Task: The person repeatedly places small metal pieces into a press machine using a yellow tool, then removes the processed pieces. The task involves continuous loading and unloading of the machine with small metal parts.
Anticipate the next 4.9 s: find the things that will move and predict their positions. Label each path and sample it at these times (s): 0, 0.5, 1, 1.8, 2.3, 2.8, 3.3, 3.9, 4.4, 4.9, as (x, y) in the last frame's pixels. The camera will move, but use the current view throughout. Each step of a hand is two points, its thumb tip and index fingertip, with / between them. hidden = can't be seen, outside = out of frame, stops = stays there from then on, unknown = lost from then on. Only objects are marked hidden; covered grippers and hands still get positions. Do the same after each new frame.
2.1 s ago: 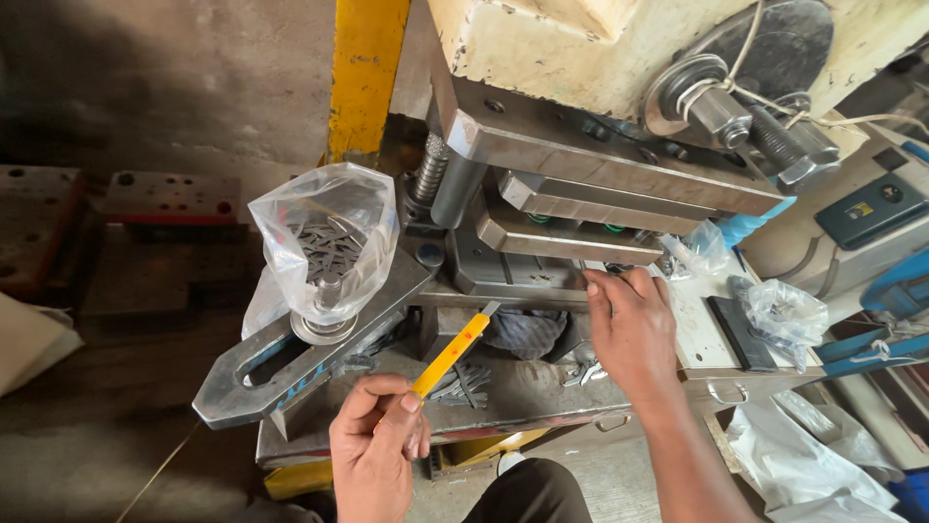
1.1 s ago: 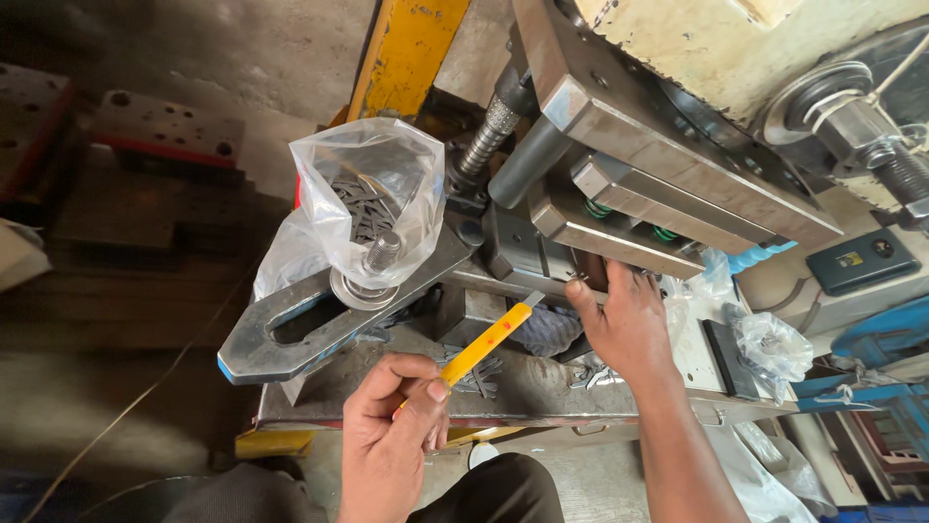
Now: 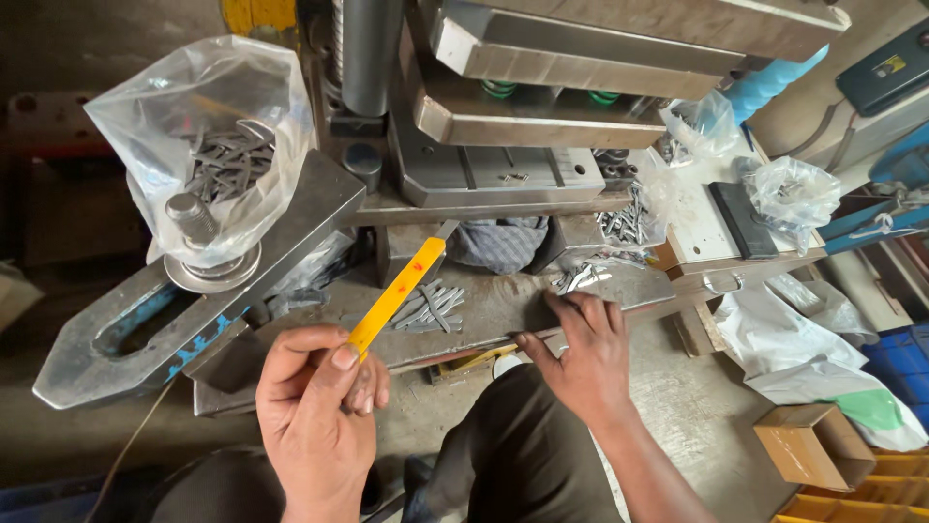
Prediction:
yellow flat tool with metal tip: (395, 296) (402, 296) (422, 283) (438, 278) (438, 280) (435, 281) (436, 283) (439, 281) (425, 286) (419, 282)
small thin metal strip: hidden hidden (572, 281) (483, 152) (487, 146) (484, 146) (484, 149) (482, 156) stops
left hand: (344, 355)/(343, 348) (347, 356)/(348, 346) (375, 339)/(374, 331) (398, 337)/(399, 333) (399, 334)/(401, 337) (398, 336)/(399, 335) (396, 341)/(398, 340) (401, 333)/(402, 329) (384, 344)/(385, 339) (376, 338)/(380, 331)
right hand: (525, 337)/(551, 293) (533, 339)/(536, 318) (580, 301)/(586, 272) (513, 179)/(538, 115) (521, 173)/(546, 109) (524, 167)/(541, 109) (521, 165)/(539, 106) (497, 203)/(554, 120) (518, 194)/(562, 117) (520, 226)/(553, 146)

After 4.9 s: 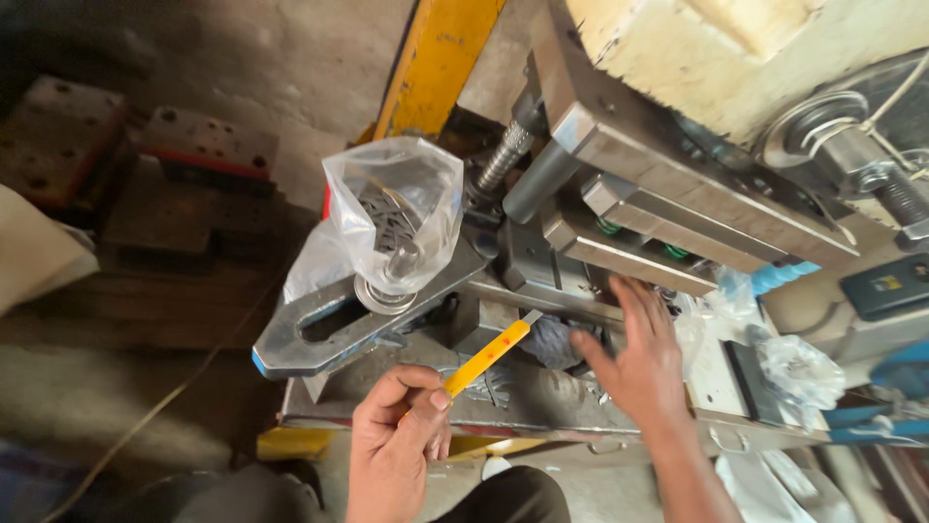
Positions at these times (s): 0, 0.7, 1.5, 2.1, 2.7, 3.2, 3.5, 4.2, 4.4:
yellow flat tool with metal tip: (486, 357) (488, 269) (471, 283) (468, 272) (494, 268) (486, 279) (447, 286) (467, 307) (459, 320)
left hand: (438, 397)/(441, 392) (452, 287)/(457, 283) (436, 315)/(439, 312) (435, 300)/(438, 293) (466, 273)/(471, 270) (467, 314)/(467, 314) (429, 338)/(430, 330) (441, 353)/(446, 351) (444, 351)/(449, 352)
right hand: (574, 334)/(616, 278) (511, 316)/(539, 270) (509, 309)/(526, 234) (511, 307)/(519, 233) (518, 310)/(541, 233) (514, 303)/(535, 232) (515, 299)/(522, 233) (536, 268)/(543, 254) (482, 271)/(485, 229)

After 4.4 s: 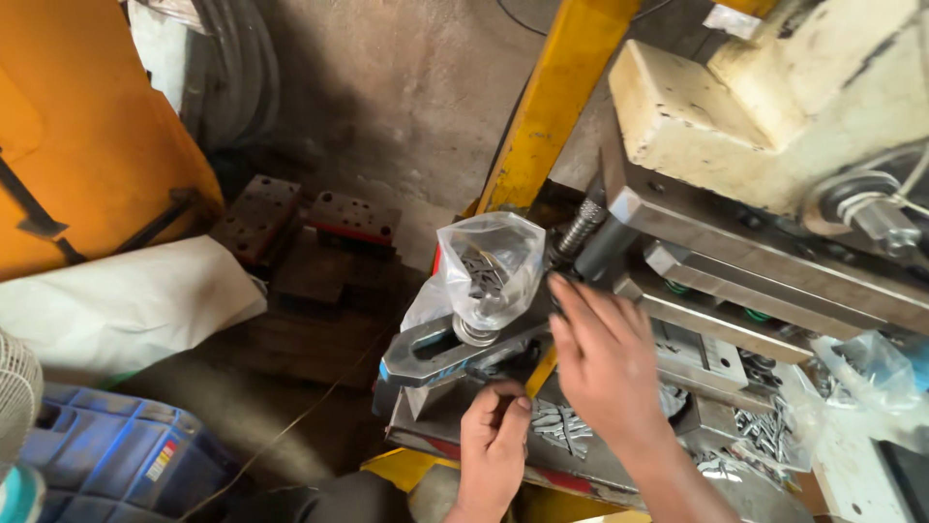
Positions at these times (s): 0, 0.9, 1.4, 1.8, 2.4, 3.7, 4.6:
small thin metal strip: (597, 322) (621, 317) hidden hidden hidden hidden hidden
left hand: (526, 400)/(531, 401) (521, 411)/(522, 404) (520, 415)/(521, 406) (521, 416)/(525, 412) (516, 417)/(518, 411) (506, 416)/(507, 408) (528, 419)/(533, 414)
right hand: (558, 323)/(561, 288) (629, 339)/(633, 327) (595, 346)/(626, 300) (602, 353)/(644, 296) (616, 424)/(625, 410) (630, 439)/(641, 419) (637, 339)/(657, 321)

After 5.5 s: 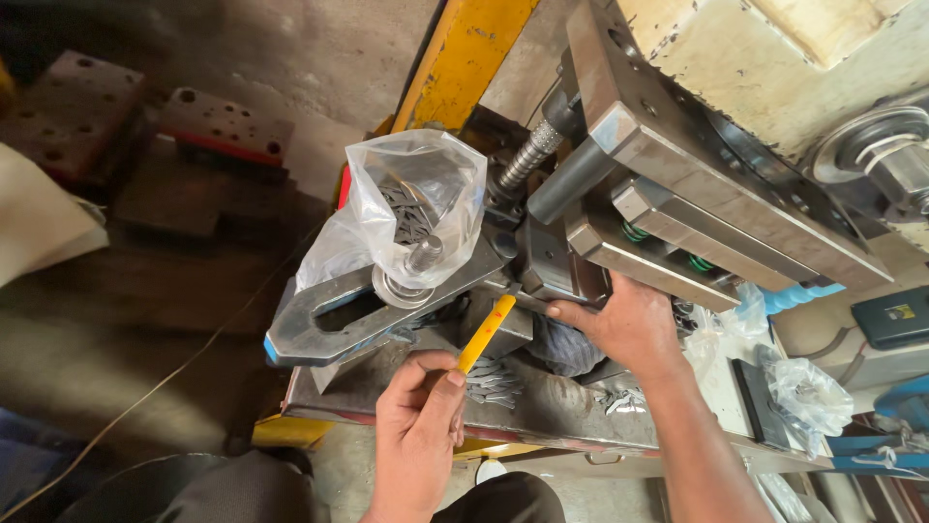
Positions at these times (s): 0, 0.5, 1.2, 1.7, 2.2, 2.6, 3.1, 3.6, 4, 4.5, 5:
yellow flat tool with metal tip: (486, 334) (467, 325) (455, 332) (455, 338) (461, 344) (441, 345) (487, 311) (506, 265) (492, 308) (514, 269) (510, 273)
left hand: (456, 378)/(461, 371) (437, 367)/(438, 358) (428, 370)/(428, 370) (426, 383)/(426, 378) (428, 388)/(428, 381) (411, 387)/(413, 383) (449, 349)/(453, 350) (489, 273)/(490, 269) (459, 332)/(460, 327) (488, 274)/(493, 272) (482, 286)/(486, 286)
right hand: (548, 312)/(594, 244) (538, 337)/(571, 284) (515, 395)/(529, 418) (510, 413)/(528, 430) (510, 410)/(526, 430) (509, 402)/(526, 421) (488, 427)/(507, 432) (479, 443)/(491, 438) stops

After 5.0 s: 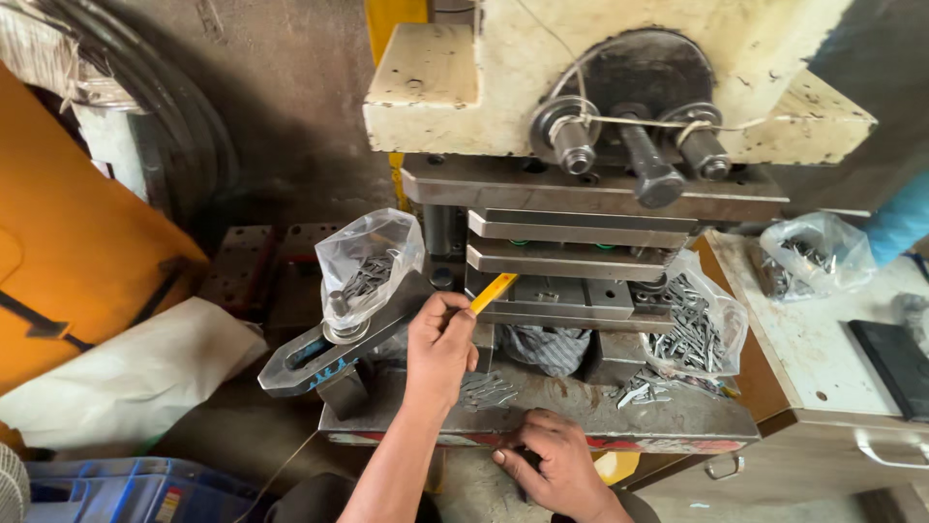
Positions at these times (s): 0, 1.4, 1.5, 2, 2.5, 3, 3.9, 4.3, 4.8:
yellow flat tool with metal tip: (491, 293) (471, 349) (466, 347) (470, 340) (472, 353) (467, 351) (468, 355) (460, 355) (446, 357)
left hand: (468, 311)/(472, 310) (444, 391)/(446, 390) (441, 388)/(443, 387) (451, 379)/(453, 376) (448, 393)/(450, 391) (445, 389)/(451, 389) (445, 395)/(449, 394) (438, 393)/(442, 390) (420, 400)/(418, 397)
right hand: (497, 456)/(512, 450) (522, 313)/(542, 246) (516, 316)/(523, 245) (458, 270)/(460, 255) (519, 318)/(531, 275) (529, 307)/(541, 254) (547, 309)/(563, 251) (540, 313)/(567, 256) (541, 421)/(538, 405)

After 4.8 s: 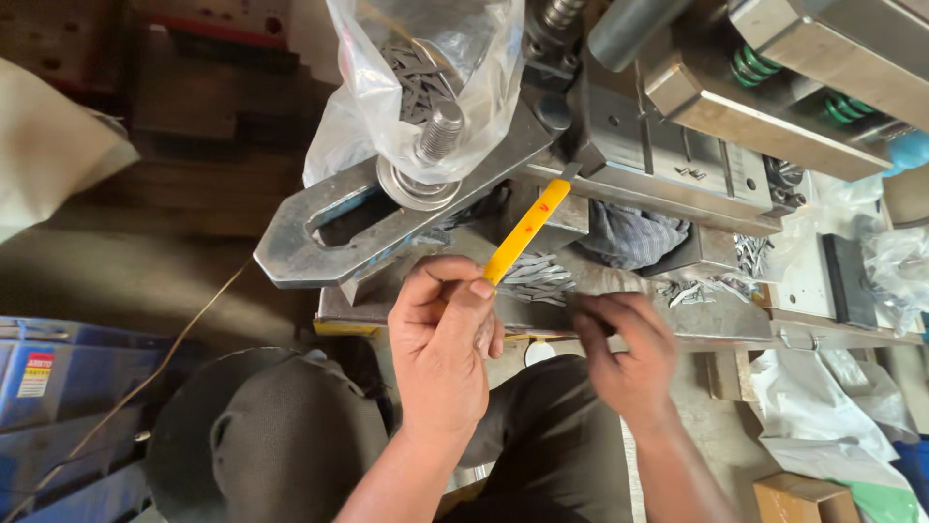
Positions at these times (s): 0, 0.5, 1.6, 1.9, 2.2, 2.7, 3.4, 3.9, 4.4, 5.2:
yellow flat tool with metal tip: (525, 232) (522, 234) (519, 235) (519, 233) (523, 233) (530, 229) (529, 229) (530, 231) (535, 230) (612, 133)
small thin metal strip: hidden hidden hidden hidden (672, 208) (644, 142) (643, 129) (648, 132) (650, 136) hidden
left hand: (481, 286)/(478, 281) (479, 284)/(476, 279) (476, 288)/(473, 281) (477, 285)/(476, 283) (483, 282)/(482, 274) (491, 278)/(490, 270) (492, 279)/(493, 271) (494, 280)/(495, 271) (501, 280)/(500, 271) (586, 157)/(590, 154)
right hand: (585, 310)/(590, 295) (559, 304)/(556, 288) (579, 303)/(604, 256) (590, 294)/(618, 262) (676, 236)/(687, 216) (646, 171)/(675, 117) (630, 163)/(660, 127) (637, 172)/(664, 130) (637, 178)/(677, 145) (610, 188)/(640, 109)

